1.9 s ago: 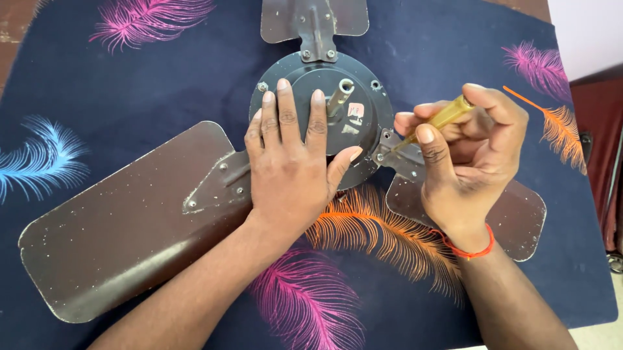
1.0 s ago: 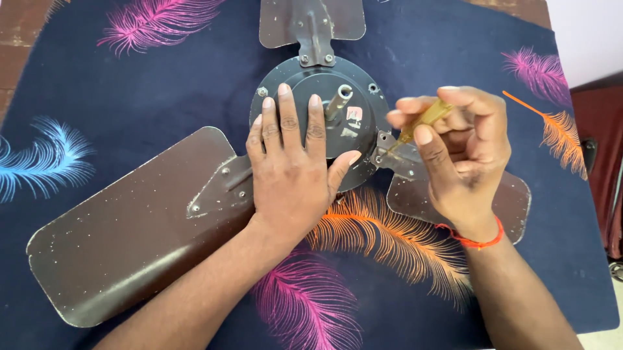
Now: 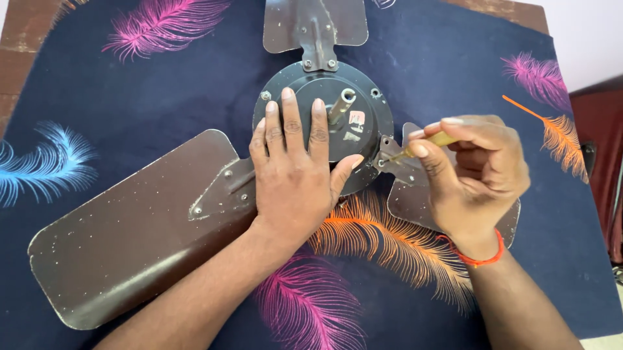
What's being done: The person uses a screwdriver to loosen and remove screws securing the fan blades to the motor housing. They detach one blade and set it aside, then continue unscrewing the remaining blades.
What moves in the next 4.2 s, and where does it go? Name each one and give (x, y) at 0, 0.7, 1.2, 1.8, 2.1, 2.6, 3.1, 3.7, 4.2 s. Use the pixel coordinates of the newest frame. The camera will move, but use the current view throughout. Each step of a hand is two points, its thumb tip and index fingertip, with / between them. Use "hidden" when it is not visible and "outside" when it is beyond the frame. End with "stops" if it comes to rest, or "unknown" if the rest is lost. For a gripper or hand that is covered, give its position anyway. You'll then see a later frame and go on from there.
yellow screwdriver: (424, 145) (425, 140) (432, 144) (427, 148) (425, 145) (426, 156) (426, 147) (434, 136) (412, 157)
right hand: (416, 142)/(446, 121) (422, 151)/(457, 120) (418, 144)/(462, 116) (424, 153)/(460, 121) (421, 161)/(458, 125) (419, 156)/(457, 131) (415, 161)/(457, 128) (432, 149)/(468, 116) (379, 162)/(397, 152)

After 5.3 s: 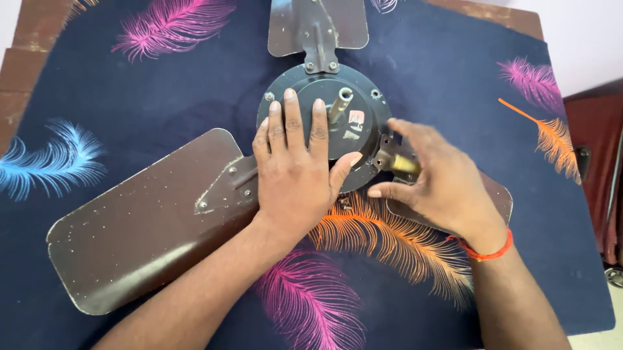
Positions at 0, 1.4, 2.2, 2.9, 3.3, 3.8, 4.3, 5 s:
yellow screwdriver: (404, 164) (408, 138) (446, 54) (428, 60) (427, 78) (416, 90) (421, 87) (423, 83)
ceiling fan motor housing with attached blades: (324, 129) (328, 128) (330, 143) (332, 141) (334, 146) (333, 151) stops
left hand: (356, 153)/(315, 101) (358, 153)/(321, 102) (361, 167)/(324, 101) (356, 170)/(327, 101) (363, 176)/(331, 102) stops
right hand: (372, 189)/(393, 122) (380, 137)/(390, 114) (442, 50)/(487, 13) (420, 60)/(454, 31) (413, 68)/(446, 47) (409, 85)/(429, 55) (414, 89)/(440, 61) (420, 85)/(441, 61)

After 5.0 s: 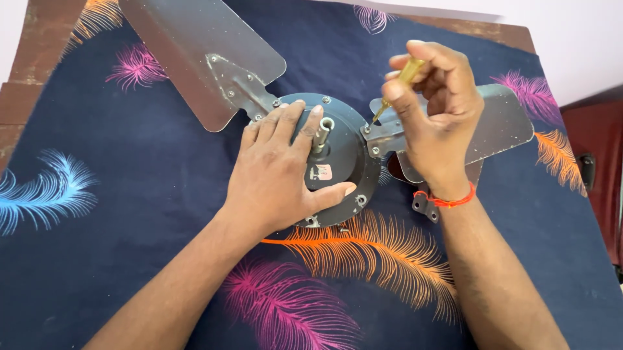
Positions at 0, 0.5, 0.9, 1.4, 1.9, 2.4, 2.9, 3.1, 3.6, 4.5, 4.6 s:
right hand: (398, 83)/(417, 56) (397, 83)/(413, 53) (403, 82)/(421, 55) (391, 84)/(415, 52) (399, 85)/(415, 51) (391, 81)/(420, 58) (394, 76)/(428, 48) (393, 75)/(421, 51) (399, 83)/(420, 53) (385, 78)/(422, 42) (392, 83)/(421, 51)

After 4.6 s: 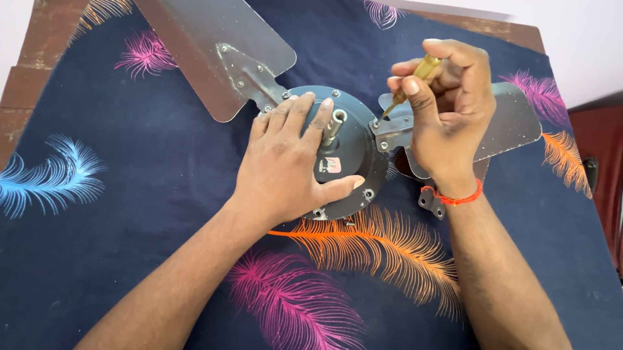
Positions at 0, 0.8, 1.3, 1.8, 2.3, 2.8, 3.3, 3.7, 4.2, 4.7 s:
right hand: (405, 77)/(435, 45) (405, 78)/(424, 52) (412, 77)/(440, 47) (418, 73)/(440, 50) (392, 79)/(433, 51) (402, 72)/(429, 55) (402, 71)/(439, 46) (404, 74)/(436, 51) (400, 80)/(433, 48) (413, 75)/(446, 51)

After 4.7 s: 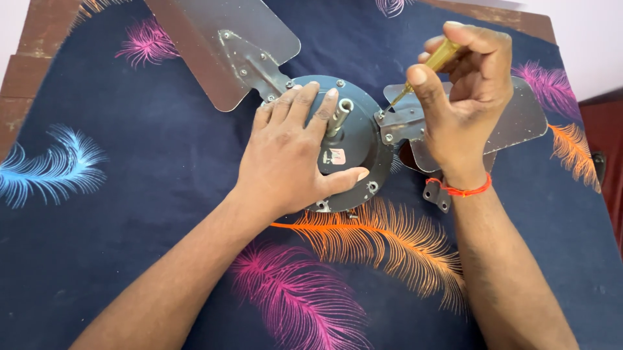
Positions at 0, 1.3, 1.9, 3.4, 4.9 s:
yellow screwdriver: (428, 68) (423, 73) (438, 73) (463, 80) (436, 98)
right hand: (418, 65)/(452, 40) (419, 69)/(449, 43) (406, 75)/(419, 49) (450, 84)/(473, 49) (423, 91)/(462, 71)

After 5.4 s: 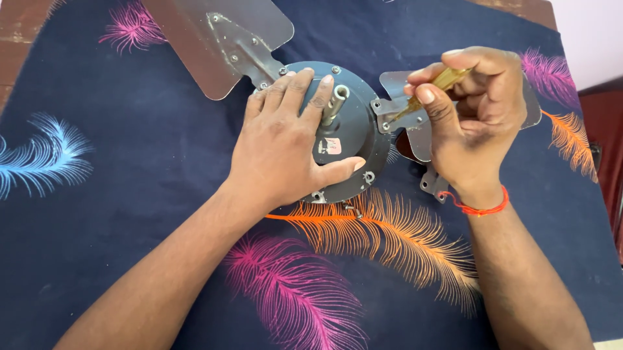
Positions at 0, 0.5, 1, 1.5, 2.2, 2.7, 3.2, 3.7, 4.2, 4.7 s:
right hand: (421, 82)/(454, 61) (412, 87)/(445, 63) (422, 76)/(471, 48) (418, 78)/(460, 58) (424, 77)/(459, 62) (427, 78)/(458, 60) (424, 78)/(466, 56) (425, 77)/(466, 59) (427, 75)/(469, 58) (427, 84)/(469, 54)

